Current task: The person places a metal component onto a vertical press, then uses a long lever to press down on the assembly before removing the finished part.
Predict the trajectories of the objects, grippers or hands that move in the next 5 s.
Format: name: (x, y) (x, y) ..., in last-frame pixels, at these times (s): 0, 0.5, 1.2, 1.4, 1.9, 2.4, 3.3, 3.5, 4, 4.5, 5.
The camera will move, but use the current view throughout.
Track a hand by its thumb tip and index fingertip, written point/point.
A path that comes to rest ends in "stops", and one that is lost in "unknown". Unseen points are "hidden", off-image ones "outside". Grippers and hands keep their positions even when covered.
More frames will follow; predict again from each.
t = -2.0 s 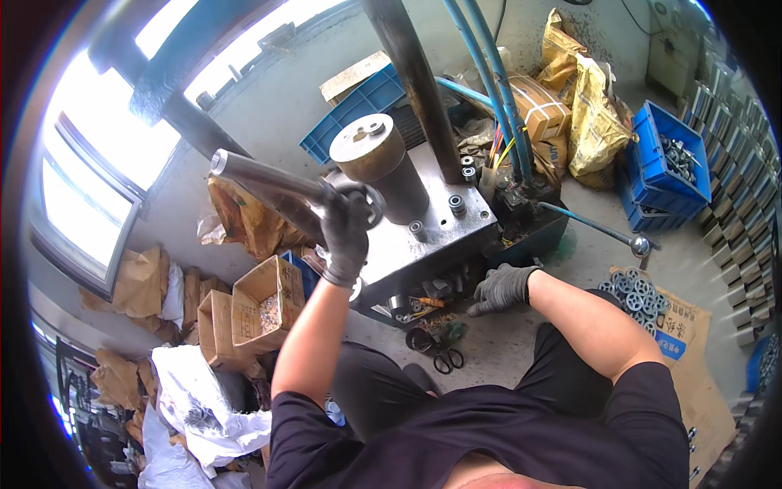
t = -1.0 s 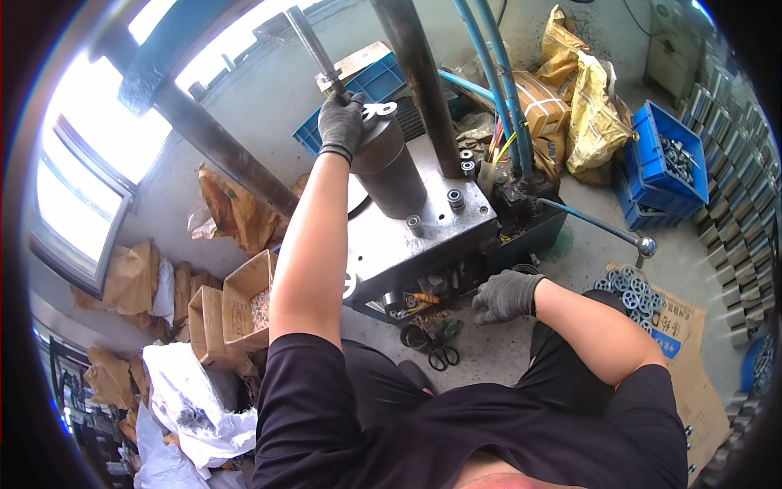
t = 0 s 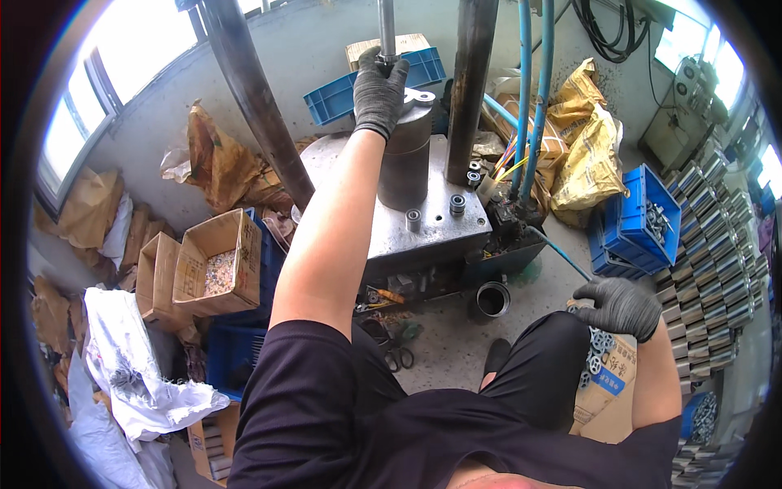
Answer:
blue lever with ball knob: (567, 259) (565, 267) (565, 268) (564, 266) (565, 265) (569, 258) (581, 202) (581, 220) (567, 264) (568, 263) (580, 201)
left hand: (404, 62)/(376, 51) (383, 47)/(405, 66) (382, 51)/(402, 66) (381, 52)/(401, 66) (380, 52)/(402, 65) (378, 53)/(400, 65) (385, 50)/(400, 67) (385, 50)/(400, 66) (378, 55)/(397, 66) (381, 56)/(395, 66) (374, 59)/(374, 59)
right hand: (583, 315)/(583, 296) (581, 319)/(583, 315) (583, 318)/(586, 314) (583, 317)/(586, 313) (583, 316)/(588, 314) (594, 295)/(594, 283) (612, 128)/(615, 120) (618, 174)/(618, 159) (590, 320)/(587, 315) (591, 309)/(589, 298) (609, 130)/(611, 122)

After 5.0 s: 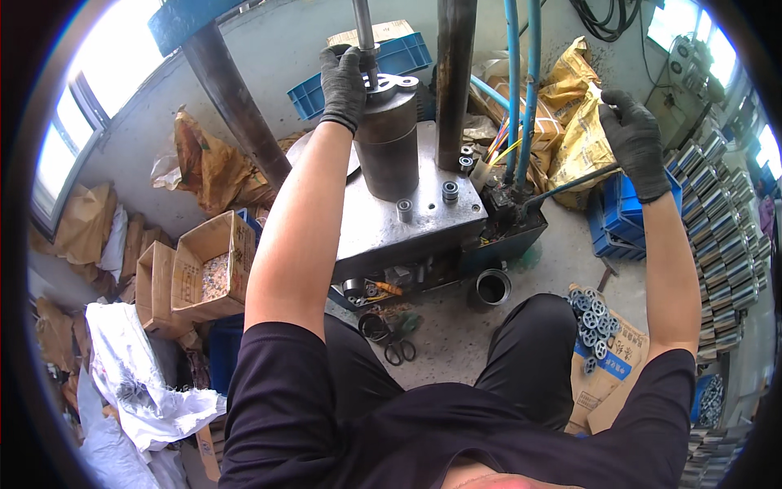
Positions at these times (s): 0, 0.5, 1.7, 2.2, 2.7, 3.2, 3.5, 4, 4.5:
blue lever with ball knob: (578, 182) (567, 259) (569, 244) (569, 249) (569, 248) (569, 246) (569, 241) (579, 173) (579, 170)
left hand: (353, 48)/(353, 48) (359, 48)/(373, 50) (372, 49)/(378, 56) (372, 49)/(377, 56) (373, 52)/(379, 56) (374, 52)/(379, 56) (375, 53)/(379, 56) (376, 51)/(379, 55) (348, 48)/(357, 54)
right hand: (605, 107)/(606, 99) (584, 329)/(581, 321) (593, 294)/(591, 286) (593, 303)/(589, 292) (594, 301)/(588, 290) (596, 295)/(590, 287) (599, 282)/(595, 271) (600, 94)/(601, 88) (599, 95)/(600, 89)

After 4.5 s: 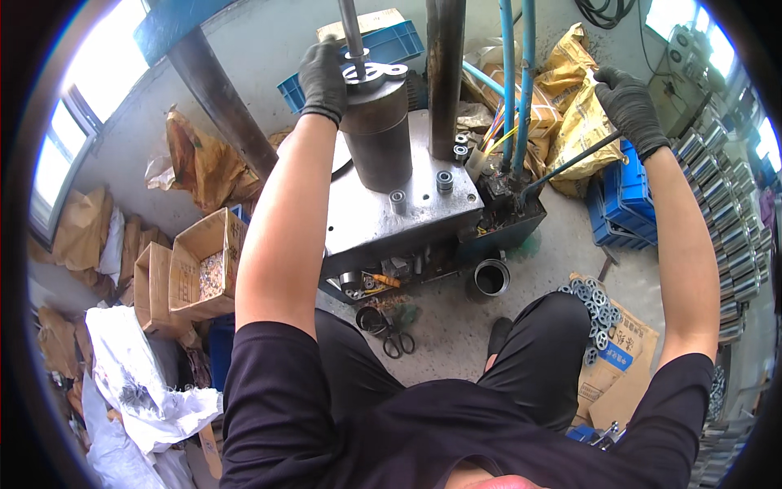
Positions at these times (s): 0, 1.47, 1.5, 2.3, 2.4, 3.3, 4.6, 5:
steel shaft with wheel: (363, 75) (363, 75) (363, 75) (363, 75) (363, 75) (365, 77) (343, 60) (355, 54)
long steel tube sleeve: (349, 21) (349, 21) (349, 21) (349, 21) (349, 21) (349, 14) (256, 63) (268, 40)
blue lever with ball knob: (578, 158) (590, 228) stops
small steel ring bearing: hidden hidden hidden (425, 233) (433, 227) (434, 185) (386, 70) (383, 67)
left hand: (335, 38)/(345, 44) (402, 204)/(399, 198) (401, 204)/(398, 199) (421, 227)/(419, 209) (414, 195)/(404, 170) (345, 52)/(340, 51) (336, 45)/(318, 50) (347, 39)/(328, 39)
right hand: (597, 80)/(598, 75) (521, 269)/(517, 252) (504, 264)/(500, 248) (429, 254)/(430, 230) (434, 244)/(438, 226) (435, 196)/(437, 178) (377, 79)/(385, 60) (378, 78)/(385, 66)

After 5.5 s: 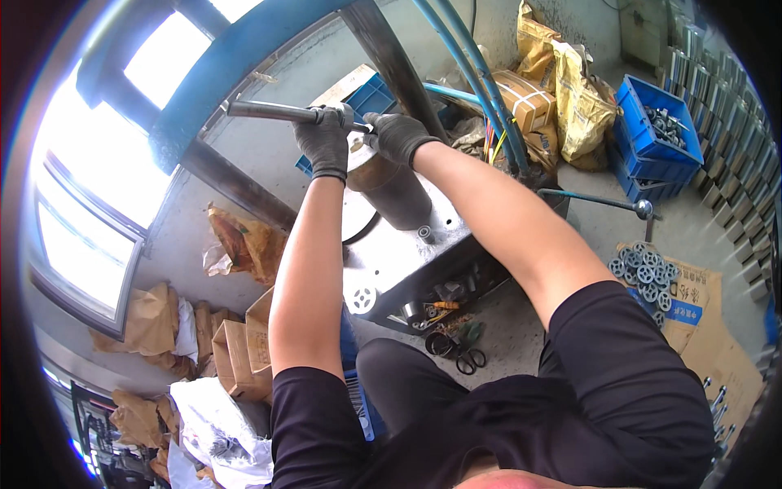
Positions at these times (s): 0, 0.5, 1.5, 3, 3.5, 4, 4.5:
steel shaft with wheel: (342, 120) (341, 114) (338, 111) (342, 100) stops
long steel tube sleeve: (269, 111) (273, 98) (273, 88) (302, 57) (308, 50) (305, 53) (310, 57)
blue lever with ball knob: (591, 198) (591, 198) (557, 138) (571, 196) (581, 218) (581, 211) (578, 209)
left hand: (331, 108)/(320, 112) (338, 106)/(330, 105) (331, 100)/(329, 98) (343, 86)/(336, 87) stops
right hand: (367, 138)/(369, 123) (578, 197)/(570, 189) (527, 60)/(531, 56) (609, 227)/(594, 214) (619, 276)/(620, 270) (618, 260)/(617, 253) (619, 255)/(613, 245)

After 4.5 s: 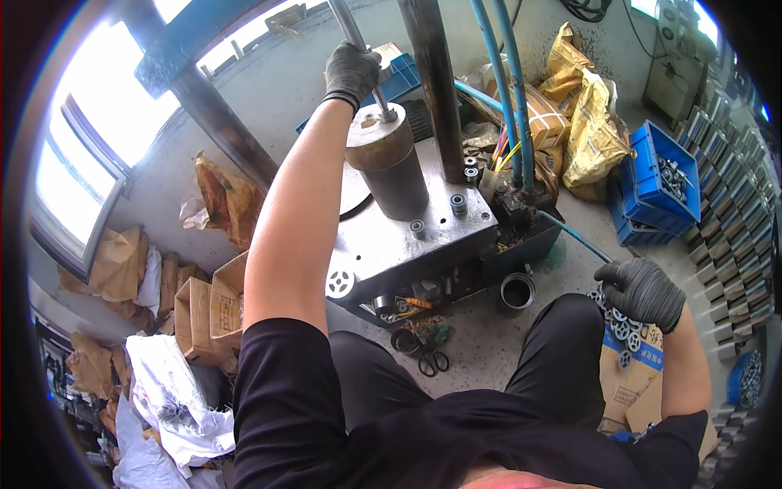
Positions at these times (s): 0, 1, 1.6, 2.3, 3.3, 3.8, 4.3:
long steel tube sleeve: (346, 20) (356, 32) (348, 21) (352, 25) (354, 33) (358, 37) (361, 40)
blue lever with ball knob: (580, 238) (580, 200) (580, 241) (580, 241) (582, 242) (581, 241) (578, 231)
right hand: (611, 292)/(606, 281) (610, 146)/(605, 124) (608, 290)/(601, 277) (609, 290)/(604, 280) (609, 287)/(604, 276) (608, 297)/(601, 286) (609, 257)/(604, 248)

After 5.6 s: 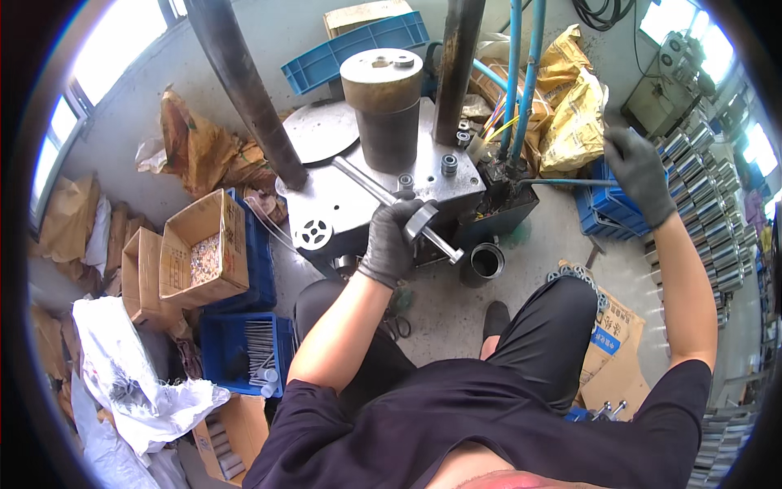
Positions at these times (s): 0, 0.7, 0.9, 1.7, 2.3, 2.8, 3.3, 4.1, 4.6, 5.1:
steel shaft with wheel: (420, 220) (381, 219) (398, 244) (529, 266) (668, 455) outside outside outside hidden hidden
blue lever with ball knob: (574, 182) (581, 211) stops
small steel ring bearing: (456, 256) (406, 254) (422, 287) hidden hidden hidden hidden hidden hidden hidden
left hand: (413, 202)/(418, 193) (370, 191)/(398, 198) (399, 208)/(415, 231) (476, 243)/(480, 233) (487, 280)/(494, 274) (482, 284)/(490, 278) (468, 279)/(477, 273) (464, 287)/(471, 282) (442, 227)/(445, 215) (299, 384)/(298, 383)
right hand: (608, 145)/(608, 139) (470, 271)/(470, 259) (460, 269)/(459, 259) (587, 266)/(543, 284) (670, 450)/(664, 450) outside (624, 483)/outside (618, 479)/(616, 483) (685, 378)/(693, 377) (536, 236)/(538, 228)

